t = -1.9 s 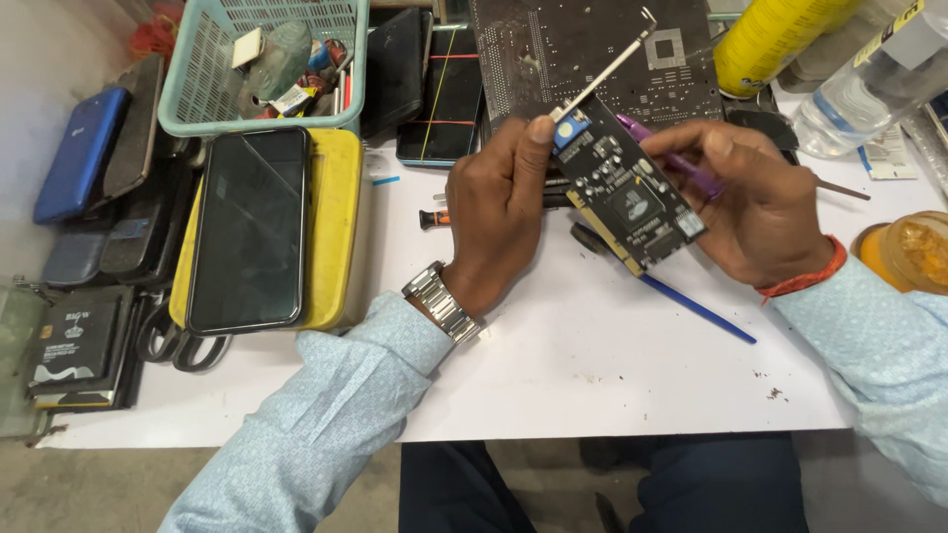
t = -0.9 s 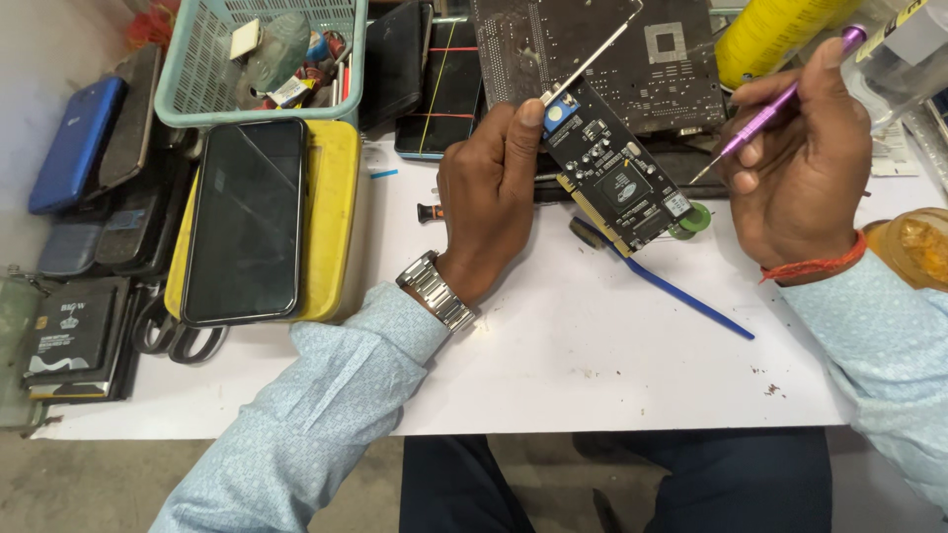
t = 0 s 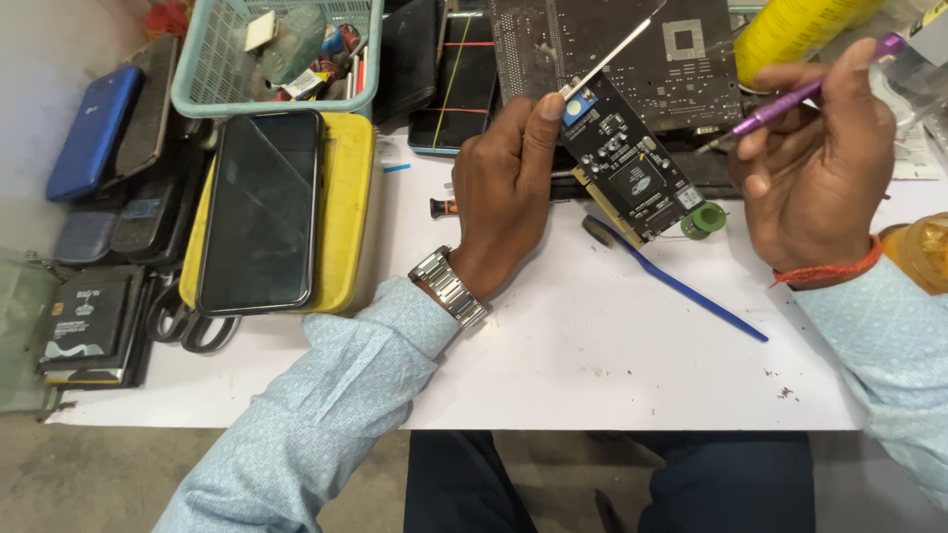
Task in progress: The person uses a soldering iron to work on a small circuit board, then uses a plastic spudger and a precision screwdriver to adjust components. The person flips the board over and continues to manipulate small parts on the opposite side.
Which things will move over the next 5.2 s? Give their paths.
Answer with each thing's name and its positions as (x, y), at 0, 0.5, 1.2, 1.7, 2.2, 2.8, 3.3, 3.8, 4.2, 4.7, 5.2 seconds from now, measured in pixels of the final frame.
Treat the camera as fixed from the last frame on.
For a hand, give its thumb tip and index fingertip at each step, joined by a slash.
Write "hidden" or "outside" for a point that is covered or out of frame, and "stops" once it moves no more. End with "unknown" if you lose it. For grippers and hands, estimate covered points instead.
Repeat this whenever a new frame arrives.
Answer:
small black circuit card with metal bracket: (628, 160) (624, 160) (612, 164) (573, 159) (540, 154) (591, 156) (646, 129) (644, 119) (640, 101) (676, 105) (686, 121)
purple precision screwdriver: (800, 95) (779, 124) (686, 174) hidden hidden (663, 153) (719, 126) (787, 128) (756, 157) (801, 143) (827, 133)
left hand: (550, 106)/(546, 157) (546, 104)/(543, 156) (587, 130)/(564, 130) (542, 148)/(508, 131) (544, 138)/(494, 146) (567, 145)/(542, 157) (610, 79)/(582, 129) (557, 87)/(546, 156) (542, 82)/(544, 149) (498, 97)/(572, 123) (568, 79)/(647, 116)
right hand: (872, 77)/(772, 120) (787, 100)/(750, 118) (637, 200)/(639, 157) unknown

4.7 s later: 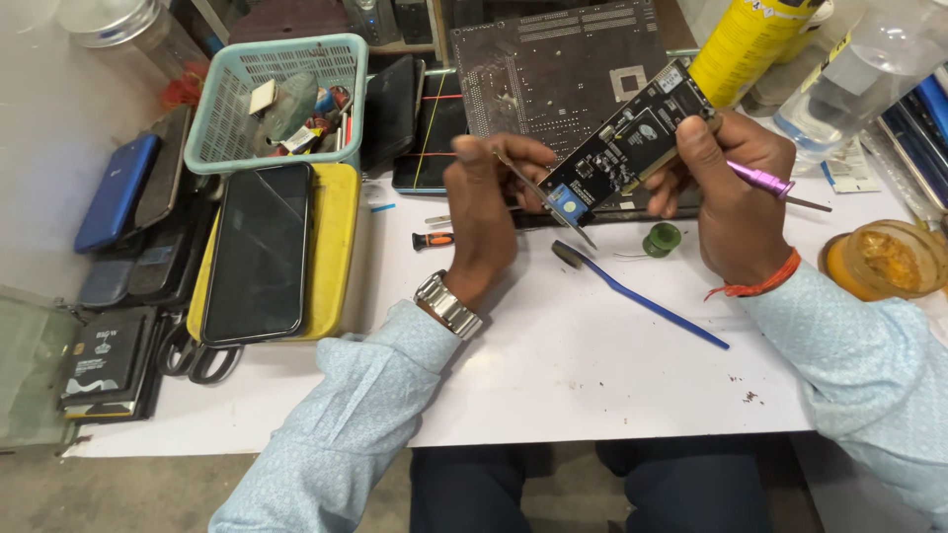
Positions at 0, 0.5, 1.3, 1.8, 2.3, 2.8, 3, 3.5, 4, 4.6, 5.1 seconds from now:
small black circuit card with metal bracket: (630, 145) (643, 158) (615, 210) (575, 160) (552, 148) (559, 159) (559, 160) (563, 161) (575, 164) (580, 166) (585, 168)
purple precision screwdriver: (745, 173) (767, 164) (724, 188) (733, 143) (732, 172) (703, 209) (702, 210) (701, 227) (648, 256) (638, 262) (622, 277)
left hand: (469, 147)/(542, 165) (529, 129)/(609, 156) (562, 161)/(662, 238) (518, 139)/(635, 181) (493, 135)/(619, 159) (493, 146)/(638, 173) (494, 148)/(637, 175) (501, 149)/(636, 179) (515, 152)/(637, 187) (522, 156)/(636, 188) (538, 167)/(620, 191)
right hand: (689, 122)/(663, 157) (701, 114)/(681, 157) (661, 159)/(657, 191) (694, 127)/(683, 116) (719, 165)/(689, 171) (649, 209)/(646, 211) (646, 209)/(641, 213) (644, 235)/(636, 217) (614, 254)/(619, 236) (598, 266)/(608, 245) (586, 289)/(578, 255)

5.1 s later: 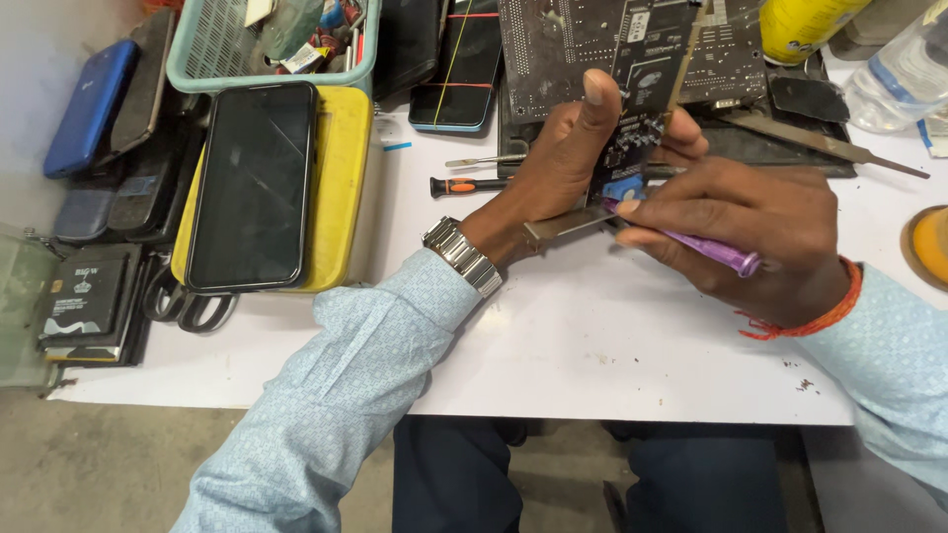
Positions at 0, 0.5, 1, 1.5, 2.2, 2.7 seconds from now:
purple precision screwdriver: (681, 237) (713, 232) (793, 221) (745, 222) stops
left hand: (593, 96)/(680, 136) (593, 92)/(687, 136) (578, 77)/(689, 134) (584, 81)/(694, 141) (591, 89)/(694, 141) (595, 92)/(694, 141)
right hand: (633, 248)/(631, 207) (653, 233)/(667, 213) (736, 226)/(724, 200) (691, 224)/(698, 209) stops

